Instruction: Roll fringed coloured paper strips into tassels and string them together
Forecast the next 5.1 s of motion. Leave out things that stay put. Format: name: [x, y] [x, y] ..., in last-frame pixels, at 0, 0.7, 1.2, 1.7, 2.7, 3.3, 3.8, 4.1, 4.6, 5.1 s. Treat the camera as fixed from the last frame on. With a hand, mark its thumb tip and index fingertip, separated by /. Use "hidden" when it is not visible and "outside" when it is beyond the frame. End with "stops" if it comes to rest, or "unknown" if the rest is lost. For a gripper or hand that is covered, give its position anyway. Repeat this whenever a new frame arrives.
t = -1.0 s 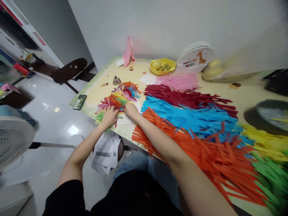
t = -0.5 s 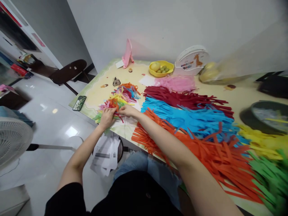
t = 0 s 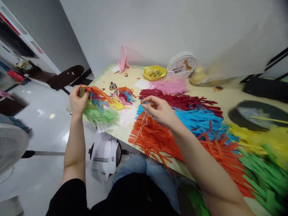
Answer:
bunch of multicoloured paper tassels: [97, 104] [110, 69] [85, 89] [102, 96] [166, 124] [172, 124] [170, 125] [168, 127] [168, 129] [155, 123]
green paper tassel: [103, 118] [118, 104] [120, 123] [107, 105] [120, 108] stops
needle with white ribbon: [145, 111] [143, 113] hidden hidden [192, 112] [195, 112] [193, 113] [193, 114] [204, 104] [283, 102]
left hand: [88, 91]/[88, 88] [101, 52]/[102, 50] [70, 70]/[70, 77] unknown
right hand: [141, 106]/[141, 105] [135, 106]/[135, 98] [116, 119]/[119, 120] [113, 100]/[112, 103] [190, 111]/[187, 112] [194, 110]/[189, 111] [193, 109]/[187, 105] [194, 109]/[185, 110] [207, 100]/[203, 104] [265, 86]/[250, 89]

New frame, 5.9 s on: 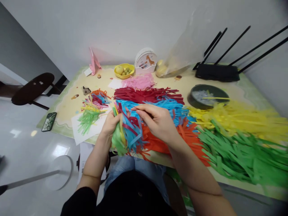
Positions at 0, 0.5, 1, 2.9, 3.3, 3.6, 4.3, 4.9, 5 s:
bunch of multicoloured paper tassels: [126, 129] [130, 131] [127, 132] [126, 131] [129, 132] [129, 132] [131, 133] stops
needle with white ribbon: [135, 110] [136, 109] [136, 118] [228, 96] [140, 112] [138, 113] [138, 116] stops
left hand: [130, 114]/[126, 113] [134, 116]/[130, 112] [132, 116]/[129, 113] [129, 116]/[131, 111] [138, 119]/[139, 115] [139, 119]/[138, 116] [133, 112]/[132, 111] [129, 116]/[136, 113] [129, 117]/[136, 113]
right hand: [138, 111]/[132, 112] [135, 108]/[136, 108] [135, 116]/[139, 114] [229, 80]/[207, 89] [138, 111]/[140, 112] [138, 112]/[138, 111] [137, 115]/[138, 107] stops

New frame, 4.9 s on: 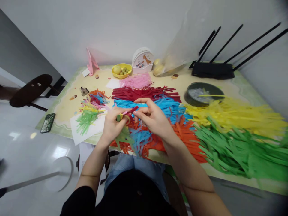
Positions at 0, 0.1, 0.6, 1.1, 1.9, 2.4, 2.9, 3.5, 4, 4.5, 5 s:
bunch of multicoloured paper tassels: [130, 131] [130, 131] [131, 131] [132, 130] [122, 131] [124, 130] [126, 131] [128, 133] stops
needle with white ribbon: [135, 115] [135, 114] [136, 113] [144, 110] [205, 101] [135, 111] [136, 115] [136, 113] [136, 113] [198, 95] [134, 109]
left hand: [126, 115]/[132, 111] [126, 115]/[133, 111] [130, 119]/[137, 116] [129, 118]/[135, 115] [124, 116]/[128, 115] [129, 114]/[133, 114] [128, 111]/[132, 108] [129, 114]/[135, 111] [130, 117]/[136, 115] [131, 119]/[134, 118] [133, 116]/[131, 113]
right hand: [133, 113]/[133, 105] [133, 112]/[133, 105] [136, 111]/[136, 113] [141, 108]/[140, 107] [196, 88]/[195, 89] [135, 109]/[134, 107] [134, 112]/[139, 109] [134, 110]/[135, 106] [135, 112]/[134, 112] [238, 82]/[231, 87] [130, 110]/[131, 111]

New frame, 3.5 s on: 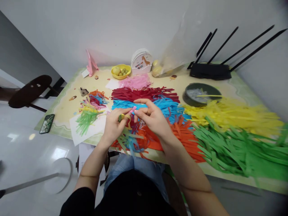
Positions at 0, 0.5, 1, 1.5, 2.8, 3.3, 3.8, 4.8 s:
needle with white ribbon: [135, 113] [135, 113] [195, 95] [133, 109] [133, 114] [133, 114] [134, 114] [140, 113]
left hand: [129, 114]/[134, 111] [130, 117]/[135, 115] [130, 119]/[134, 118] [132, 116]/[131, 113] [128, 114]/[128, 111] [127, 114]/[128, 112] [128, 113]/[128, 111] [130, 116]/[134, 113]
right hand: [134, 110]/[134, 106] [134, 112]/[134, 112] [233, 82]/[226, 87] [129, 110]/[130, 111] [132, 113]/[132, 105] [131, 114]/[131, 108] [133, 114]/[131, 107] [142, 107]/[143, 107]

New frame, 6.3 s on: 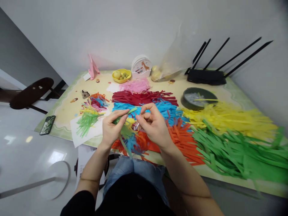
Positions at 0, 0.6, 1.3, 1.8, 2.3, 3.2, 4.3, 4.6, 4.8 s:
bunch of multicoloured paper tassels: [94, 104] [94, 104] [93, 104] [94, 104] [94, 104] [112, 113] [129, 118] [130, 118] [131, 117]
green paper tassel: [86, 122] [86, 122] [86, 122] [86, 122] [84, 116] hidden hidden hidden hidden
needle with white ribbon: [136, 118] [151, 111] [112, 103] hidden hidden [119, 101] [144, 116] [144, 116] [146, 114]
left hand: [128, 115]/[130, 111] [125, 132]/[128, 130] [98, 115]/[101, 107] [100, 113]/[102, 107] [103, 112]/[104, 108] [115, 101]/[117, 102] [137, 105]/[134, 104] [136, 106]/[134, 105] [138, 110]/[139, 110]
right hand: [134, 116]/[141, 114] [154, 102]/[155, 104] [105, 101]/[107, 99] [104, 107]/[106, 106] [103, 107]/[105, 106] [114, 99]/[116, 98] [142, 112]/[148, 109] [141, 111]/[149, 110] [144, 108]/[149, 105]

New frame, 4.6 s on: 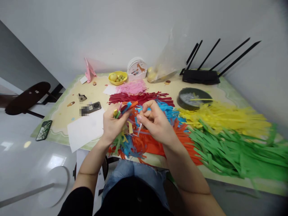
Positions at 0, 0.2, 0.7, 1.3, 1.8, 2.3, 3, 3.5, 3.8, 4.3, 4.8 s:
bunch of multicoloured paper tassels: [123, 123] [125, 122] [123, 130] [121, 131] [121, 131] [123, 131] [123, 130] [124, 132] [121, 132] [121, 132] [118, 130]
needle with white ribbon: [139, 120] [140, 118] [181, 105] [136, 116] [135, 117] [137, 116] [139, 118] [137, 115] [133, 114] [128, 113] [132, 119]
left hand: [131, 110]/[129, 109] [133, 114]/[134, 113] [134, 116]/[132, 115] [130, 115]/[129, 111] [129, 115]/[128, 112] [131, 116]/[131, 112] [130, 118]/[133, 116] [134, 120]/[135, 119] [127, 118]/[126, 116] [129, 115]/[126, 121] [124, 112]/[124, 108]
right hand: [135, 115]/[143, 113] [137, 112]/[143, 109] [191, 97]/[186, 98] [134, 116]/[138, 112] [134, 116]/[139, 112] [135, 114]/[139, 107] [134, 114]/[132, 108] [132, 114]/[137, 114] unknown

